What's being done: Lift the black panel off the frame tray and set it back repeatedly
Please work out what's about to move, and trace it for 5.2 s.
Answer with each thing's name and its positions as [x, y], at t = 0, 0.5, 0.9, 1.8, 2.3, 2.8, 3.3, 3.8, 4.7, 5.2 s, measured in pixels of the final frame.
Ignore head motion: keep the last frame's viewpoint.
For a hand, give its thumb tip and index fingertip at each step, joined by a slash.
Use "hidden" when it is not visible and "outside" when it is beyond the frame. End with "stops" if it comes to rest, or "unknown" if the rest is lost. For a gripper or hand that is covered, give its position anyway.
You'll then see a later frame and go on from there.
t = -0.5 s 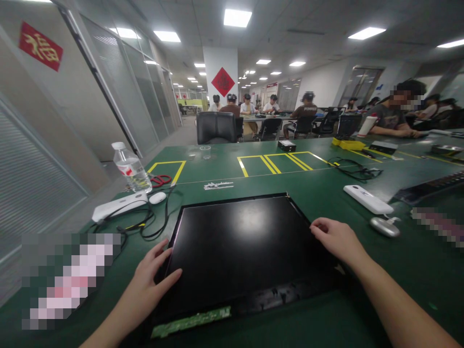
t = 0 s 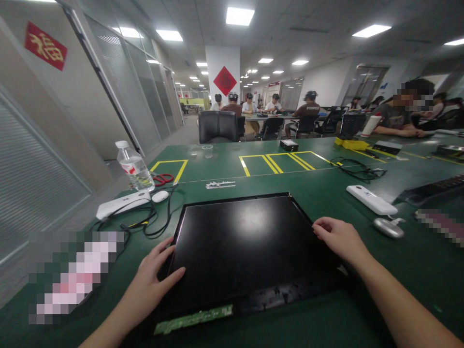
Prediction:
left hand: [180, 264]/[180, 248] [182, 267]/[181, 249] [182, 273]/[183, 250] [165, 307]/[186, 306] [160, 306]/[183, 297] [169, 263]/[164, 267] [171, 262]/[167, 270] [171, 257]/[153, 274] [178, 260]/[167, 242] [179, 261]/[173, 242]
right hand: [315, 226]/[313, 231] [315, 227]/[313, 231] [315, 227]/[313, 231] [316, 227]/[314, 231] [317, 225]/[313, 228] [321, 230]/[318, 228] [324, 233]/[316, 229] stops

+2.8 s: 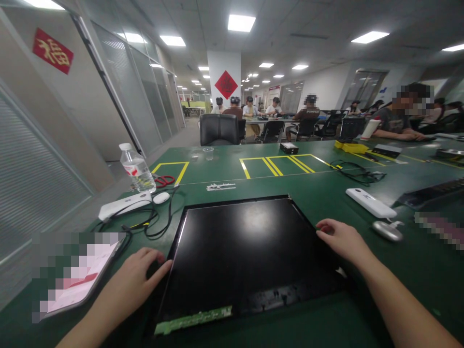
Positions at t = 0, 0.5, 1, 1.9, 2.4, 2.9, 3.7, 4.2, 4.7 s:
black flat panel: [242, 251] [242, 251] [242, 251] [240, 250] [238, 251] [236, 249] [236, 235] [299, 216] [355, 198]
left hand: [171, 263]/[165, 267] [172, 262]/[169, 270] [173, 257]/[155, 273] [179, 260]/[168, 243] [180, 260]/[175, 242] [169, 253]/[172, 236] [142, 256]/[152, 223] [176, 261]/[189, 248] [187, 279]/[198, 259]
right hand: [319, 233]/[317, 230] [322, 235]/[315, 231] [324, 234]/[316, 230] [321, 235]/[311, 229] [323, 236]/[310, 230] [322, 236]/[310, 230] [335, 217]/[321, 211] unknown

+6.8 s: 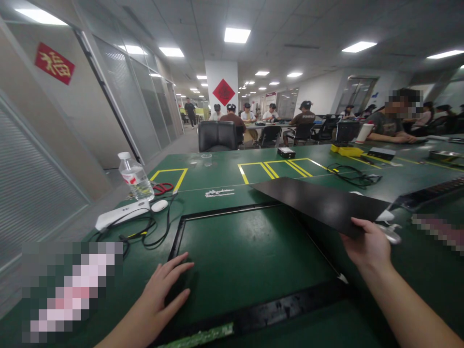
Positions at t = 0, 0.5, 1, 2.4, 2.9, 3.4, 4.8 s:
black flat panel: [318, 201] [277, 216] [240, 244] [221, 254] [226, 255] [234, 256] [237, 254]
left hand: [183, 286]/[194, 266] [144, 249]/[166, 244] [147, 263]/[151, 241] [156, 272]/[153, 249] unknown
right hand: [350, 220]/[361, 220] [353, 229]/[341, 211] [329, 230]/[310, 216] [315, 231]/[311, 222] [317, 230]/[314, 225] [318, 229]/[317, 228] [315, 236]/[313, 240]

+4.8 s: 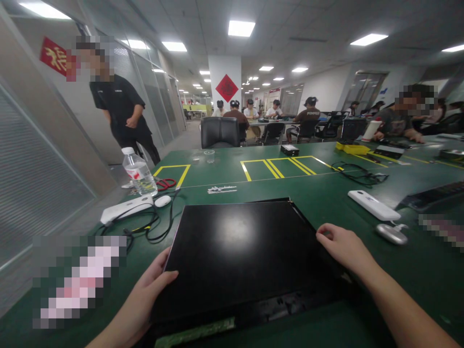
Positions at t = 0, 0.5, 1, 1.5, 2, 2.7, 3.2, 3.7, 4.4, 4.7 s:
left hand: [182, 268]/[180, 245] [168, 251]/[176, 242] [175, 265]/[184, 259] [176, 267]/[180, 260] [176, 273]/[181, 258] [159, 326]/[193, 296] [160, 327]/[195, 304] [166, 319]/[195, 297] [175, 270]/[168, 280] [172, 268]/[165, 280]

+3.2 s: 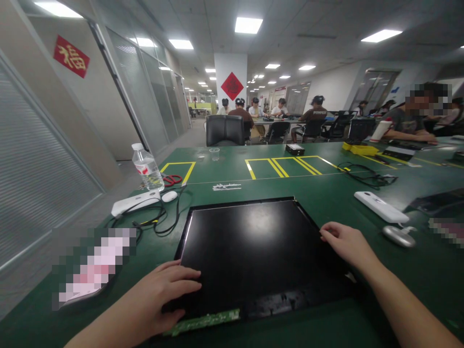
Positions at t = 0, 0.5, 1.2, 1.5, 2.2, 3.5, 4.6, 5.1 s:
black flat panel: [249, 252] [249, 252] [249, 252] [249, 251] [246, 248] [239, 245] hidden hidden
left hand: [171, 311]/[204, 292] [177, 305]/[204, 285] [184, 260]/[178, 269] [182, 258]/[175, 269] [180, 245]/[171, 245] [179, 253]/[180, 231] unknown
right hand: [324, 232]/[320, 235] [323, 230]/[321, 234] [326, 236]/[324, 235] [327, 238]/[325, 238] [326, 235]/[325, 237] [320, 227]/[318, 220] unknown

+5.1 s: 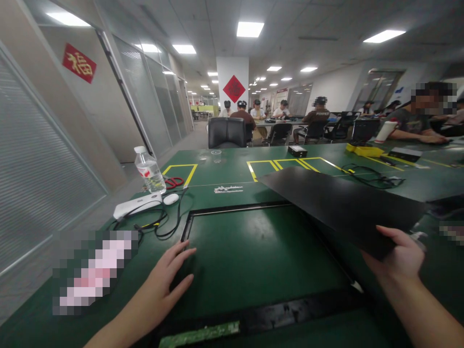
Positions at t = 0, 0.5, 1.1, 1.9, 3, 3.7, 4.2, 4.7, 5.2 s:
black flat panel: hidden hidden [355, 207] hidden [222, 249] [237, 252] [245, 255] stops
left hand: [187, 273]/[197, 253] [188, 279]/[198, 256] [191, 282]/[201, 260] [169, 244]/[173, 240] [146, 242]/[157, 227] [171, 247]/[175, 231] [186, 255]/[183, 234] [190, 259]/[186, 235] [192, 259]/[188, 237]

